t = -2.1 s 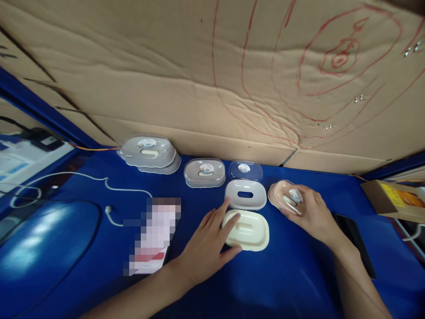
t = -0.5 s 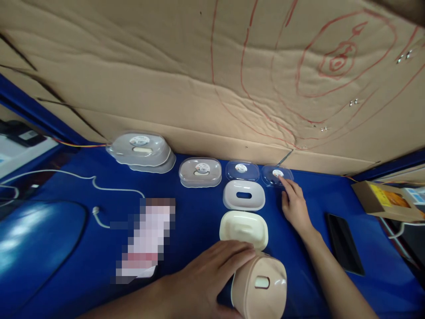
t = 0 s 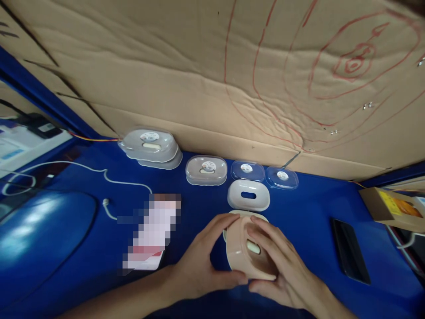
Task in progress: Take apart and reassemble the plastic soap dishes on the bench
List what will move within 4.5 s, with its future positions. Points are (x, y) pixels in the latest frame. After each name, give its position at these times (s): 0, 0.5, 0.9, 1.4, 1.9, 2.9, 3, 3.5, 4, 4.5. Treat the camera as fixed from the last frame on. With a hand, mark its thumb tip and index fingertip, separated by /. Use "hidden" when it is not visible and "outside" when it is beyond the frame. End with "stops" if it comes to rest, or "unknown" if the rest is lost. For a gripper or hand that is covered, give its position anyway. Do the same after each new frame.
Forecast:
peach slotted soap dish insert: (251, 249) (291, 212) (288, 205) (290, 204) (290, 204) (290, 204) (290, 204) (288, 202) (291, 203) (295, 204)
cream soap dish base: (252, 248) (252, 278) (261, 291) (260, 262) (296, 247) (292, 238) (293, 238) (305, 242) stops
grey slotted soap dish insert: (248, 196) (248, 196) (248, 196) (248, 196) (248, 196) (248, 196) (248, 196) (254, 197) stops
left hand: (250, 291)/(241, 218) outside/(254, 246) outside/(260, 284) (251, 308)/(256, 258) (238, 258)/(246, 247) (236, 256)/(249, 238) (243, 256)/(247, 220) (249, 191)/(239, 174) (248, 189)/(241, 170) (213, 186)/(216, 159)
right hand: (251, 295)/(250, 236) (292, 228)/(291, 206) (287, 217)/(280, 203) (264, 301)/(249, 252) (298, 265)/(287, 239) (291, 253)/(279, 230) (289, 244)/(281, 219) (283, 211)/(282, 191) (287, 208)/(286, 191) (271, 223)/(267, 206)

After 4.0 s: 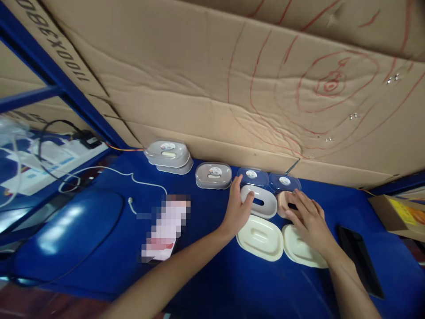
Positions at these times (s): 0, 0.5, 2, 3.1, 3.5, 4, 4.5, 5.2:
cream soap dish base: (260, 237) (260, 237) (237, 233) (236, 229) (238, 235) hidden hidden hidden
grey slotted soap dish insert: (258, 201) (257, 202) (254, 198) (235, 227) (238, 235) (234, 231) stops
clear soap dish lid with sticker: (253, 177) (253, 177) (253, 177) (253, 192) (253, 200) (237, 230) (236, 227) (236, 226)
left hand: (250, 191)/(243, 174) (218, 188)/(221, 164) (222, 213)/(235, 218) (221, 211)/(231, 213) (224, 215)/(233, 219) (219, 210)/(233, 215) (223, 213)/(226, 212) (222, 211)/(228, 211)
right hand: (289, 211)/(287, 195) (271, 224)/(268, 208) (257, 218)/(250, 205) (253, 204)/(249, 188) (252, 210)/(254, 188) (239, 250)/(233, 224) (232, 253)/(228, 227) (236, 260)/(231, 229)

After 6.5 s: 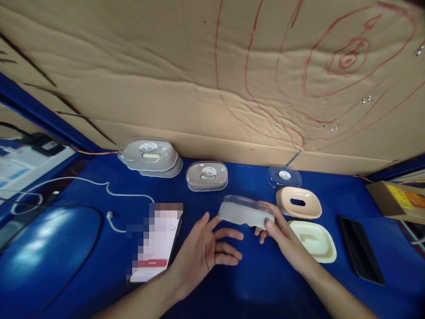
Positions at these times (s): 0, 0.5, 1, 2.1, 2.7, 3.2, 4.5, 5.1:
peach slotted soap dish insert: (299, 203) (299, 203) (299, 203) (299, 203) (264, 223) (240, 243) stops
cream soap dish base: (312, 241) (312, 241) (312, 241) (241, 232) (233, 235) (232, 241) (238, 247) (242, 241)
grey slotted soap dish insert: (245, 215) (249, 202) (253, 179) stops
clear soap dish lid with sticker: (246, 208) (249, 199) (253, 176) stops
left hand: (213, 209)/(234, 217) (226, 227)/(223, 215) (229, 233)/(231, 227) (226, 225)/(241, 226) (221, 219)/(241, 221) (223, 221)/(243, 223) (218, 224)/(249, 227) (229, 230)/(243, 232)
right hand: (265, 220)/(258, 204) (261, 218)/(264, 195) (248, 231)/(245, 216) (250, 268)/(236, 262) (256, 245)/(253, 225) (251, 272)/(240, 232) (244, 274)/(237, 242) (272, 203)/(275, 184)

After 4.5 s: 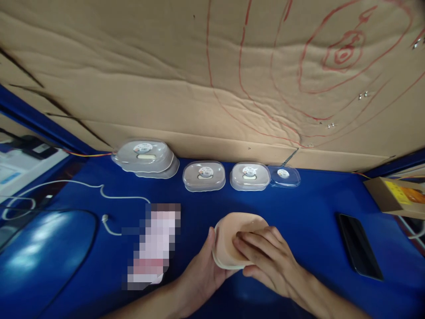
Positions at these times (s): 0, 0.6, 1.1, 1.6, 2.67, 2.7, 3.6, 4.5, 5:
clear soap dish lid with sticker: (284, 176) (284, 176) (285, 195) (248, 257) (245, 248) (245, 248) (288, 185) (293, 179) (293, 179)
peach slotted soap dish insert: (240, 239) (240, 242) (239, 241) (235, 245) (240, 247) (240, 247) (287, 189) (292, 183) (292, 183)
clear soap dish lid with sticker: (204, 175) (204, 175) (204, 175) (204, 175) (204, 175) (204, 175) (204, 175) (207, 174) (228, 236)
grey slotted soap dish insert: (204, 178) (204, 178) (204, 178) (204, 178) (204, 178) (204, 178) (204, 178) (207, 178) (229, 243)
left hand: (215, 225)/(247, 227) (227, 231)/(241, 232) (225, 227)/(239, 229) (225, 228)/(242, 229) (227, 239)/(243, 227) (227, 241)/(241, 225) (239, 246)/(241, 238) (202, 191)/(204, 161) (214, 260)/(230, 218)
right hand: (242, 275)/(235, 243) (271, 202)/(273, 183) (277, 201)/(284, 183) (256, 275)/(238, 246) (246, 281)/(243, 232) (246, 280)/(244, 229) (281, 198)/(297, 177) (259, 228)/(247, 220) (246, 273)/(238, 229)

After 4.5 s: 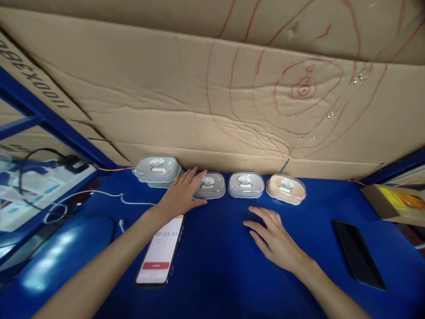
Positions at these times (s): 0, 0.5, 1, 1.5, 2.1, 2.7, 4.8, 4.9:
clear soap dish lid with sticker: (209, 183) (228, 239) (261, 228) (241, 211) (242, 206) stops
grey slotted soap dish insert: (209, 187) (227, 245) (242, 264) (244, 279) (241, 254) (251, 245) (233, 234) (234, 237)
cream soap dish base: hidden hidden (242, 263) (243, 280) (236, 280) (250, 296) (238, 251) (235, 246)
left hand: (204, 199)/(206, 172) (214, 263)/(228, 223) (234, 303)/(231, 231) outside/(246, 255) (234, 300)/(229, 231) (236, 300)/(245, 293) (225, 258)/(223, 226) (226, 262)/(227, 229)
right hand: (255, 232)/(244, 224) (243, 276)/(235, 231) (264, 249)/(256, 221) (255, 230)/(244, 213) (249, 287)/(234, 256) (268, 269)/(247, 253) (265, 265)/(249, 259) unknown

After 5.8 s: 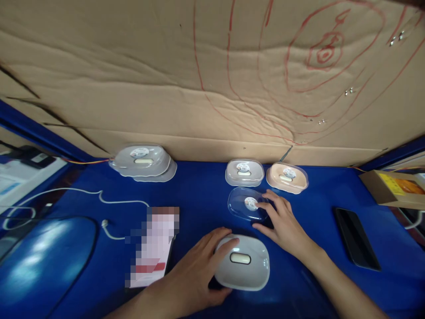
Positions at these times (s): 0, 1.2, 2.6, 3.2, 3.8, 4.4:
clear soap dish lid with sticker: (248, 204) (236, 233) (234, 235) (233, 236) (232, 230) (207, 178)
grey slotted soap dish insert: (241, 261) (234, 237) (234, 239) (234, 240) (231, 232) (207, 181)
left hand: (222, 284)/(239, 242) (222, 260)/(224, 216) (222, 262)/(228, 219) (225, 262)/(230, 221) (218, 248)/(227, 216) (202, 193)/(210, 176)
right hand: (256, 223)/(255, 206) (254, 253)/(244, 236) (246, 256)/(237, 238) (249, 257)/(238, 238) (246, 250)/(236, 227) (252, 238)/(241, 216)

